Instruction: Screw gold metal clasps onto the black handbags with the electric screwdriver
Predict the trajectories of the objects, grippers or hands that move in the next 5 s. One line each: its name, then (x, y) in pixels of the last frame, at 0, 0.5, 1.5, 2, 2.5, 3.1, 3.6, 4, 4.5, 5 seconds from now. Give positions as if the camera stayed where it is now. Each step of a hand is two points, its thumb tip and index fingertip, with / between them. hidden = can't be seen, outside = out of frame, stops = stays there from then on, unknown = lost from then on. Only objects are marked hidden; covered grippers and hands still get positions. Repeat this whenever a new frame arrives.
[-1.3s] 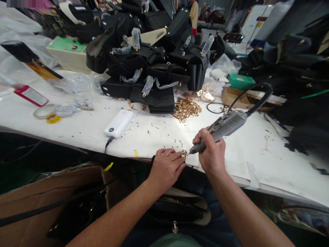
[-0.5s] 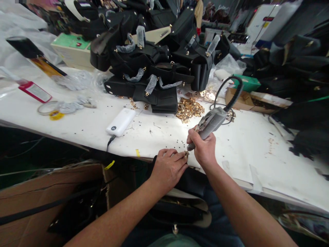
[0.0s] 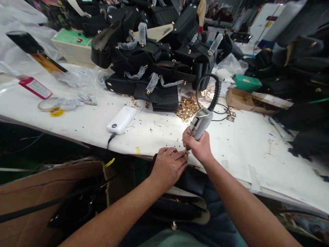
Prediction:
gray electric screwdriver: (199, 126) (201, 125) (209, 123) (223, 132) (222, 134) (221, 134) (222, 134) (222, 135) (219, 134) (215, 134)
left hand: (187, 164)/(189, 159) (187, 165)/(189, 160) (187, 164)/(190, 160) (191, 168)/(190, 160) (187, 164)/(189, 160) (187, 164)/(190, 160) (187, 164)/(190, 160) (187, 164)/(190, 159) (186, 165)/(188, 149) (186, 164)/(188, 150)
right hand: (184, 136)/(187, 142) (186, 133)/(188, 140) (194, 124)/(194, 134) (209, 131)/(205, 141) (206, 134)/(204, 143) (205, 135)/(203, 145) (203, 136)/(202, 147) (202, 138)/(201, 147) (199, 136)/(198, 145) (194, 138)/(194, 147)

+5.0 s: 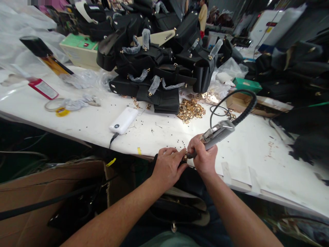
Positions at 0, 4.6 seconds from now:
gray electric screwdriver: (215, 135) (206, 144)
black handbag with plastic-wrapped handle: (161, 98) (199, 115)
left hand: (186, 165)/(188, 150) (171, 107)/(171, 102)

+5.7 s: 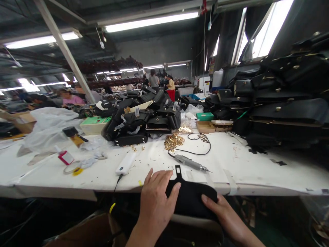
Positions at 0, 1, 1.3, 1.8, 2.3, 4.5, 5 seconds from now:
black handbag with plastic-wrapped handle: (189, 202) (186, 189) (186, 187) (185, 190) (187, 206) (191, 200) (188, 208)
gold clasp plate: hidden hidden (178, 139) (181, 141) (181, 165) hidden (181, 171)
left hand: (176, 183)/(175, 175) (178, 178)/(179, 182) (178, 180)/(179, 180) (179, 176)/(179, 180) (177, 174)/(180, 182) unknown
right hand: (203, 195)/(193, 193) (181, 142)/(180, 142) (179, 140)/(180, 141) (182, 142)/(181, 143) (183, 165)/(182, 163) (181, 169)/(180, 170) (183, 172)/(179, 172)

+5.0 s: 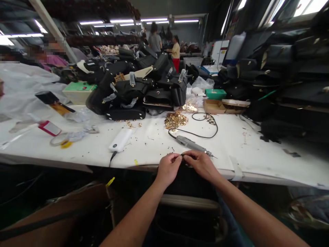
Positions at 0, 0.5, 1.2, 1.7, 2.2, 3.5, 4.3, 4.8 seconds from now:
black handbag with plastic-wrapped handle: (187, 196) (186, 193) (186, 193) (187, 192) (187, 192) (188, 196) (187, 208) (189, 209)
gold clasp plate: (182, 156) (180, 156) (181, 155) (182, 155) (182, 155) (182, 157) (182, 164) (183, 165)
left hand: (181, 158)/(183, 159) (179, 156)/(183, 158) (179, 157)/(181, 160) (180, 156)/(182, 159) (181, 155)/(182, 159) (183, 163)/(185, 157) (182, 171)/(183, 166) (181, 171)/(184, 166)
right hand: (185, 157)/(179, 156) (183, 156)/(178, 155) (183, 156)/(179, 156) (184, 155)/(179, 155) (185, 155)/(179, 155) (184, 152)/(184, 158) (185, 170)/(181, 165) (186, 170)/(181, 165)

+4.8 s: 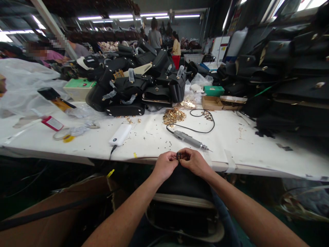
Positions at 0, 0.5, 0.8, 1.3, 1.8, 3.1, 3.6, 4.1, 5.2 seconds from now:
black handbag with plastic-wrapped handle: (182, 196) (176, 185) (178, 183) (180, 184) (180, 190) (184, 179) (185, 168) (185, 166) (182, 184)
gold clasp plate: (178, 156) (176, 158) (177, 159) (179, 161) (176, 156) (176, 152) (176, 150) (176, 151) (177, 153)
gold clasp backing plate: hidden hidden hidden hidden hidden hidden hidden (208, 115) (179, 149)
left hand: (177, 163)/(179, 158) (176, 166)/(178, 160) (177, 167)/(179, 160) (177, 166)/(178, 161) (175, 160)/(177, 156) (175, 161)/(180, 155) (170, 159)/(180, 154) (168, 160)/(178, 155) (176, 162)/(181, 156)
right hand: (181, 161)/(177, 157) (176, 163)/(173, 160) (178, 163)/(175, 160) (177, 157)/(177, 160) (178, 152)/(177, 155) (180, 149)/(176, 150) (195, 132)/(192, 133) (209, 118)/(209, 120) (178, 146)/(177, 147)

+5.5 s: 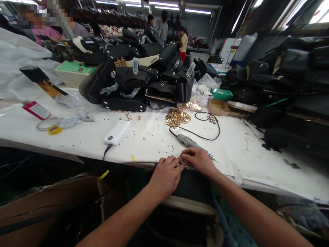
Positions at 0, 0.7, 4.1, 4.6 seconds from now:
gray electric screwdriver: (191, 144) (191, 144) (303, 135) (278, 131)
right hand: (183, 156)/(182, 156) (183, 157)/(181, 156) (289, 125)/(284, 134) (270, 124)/(265, 133)

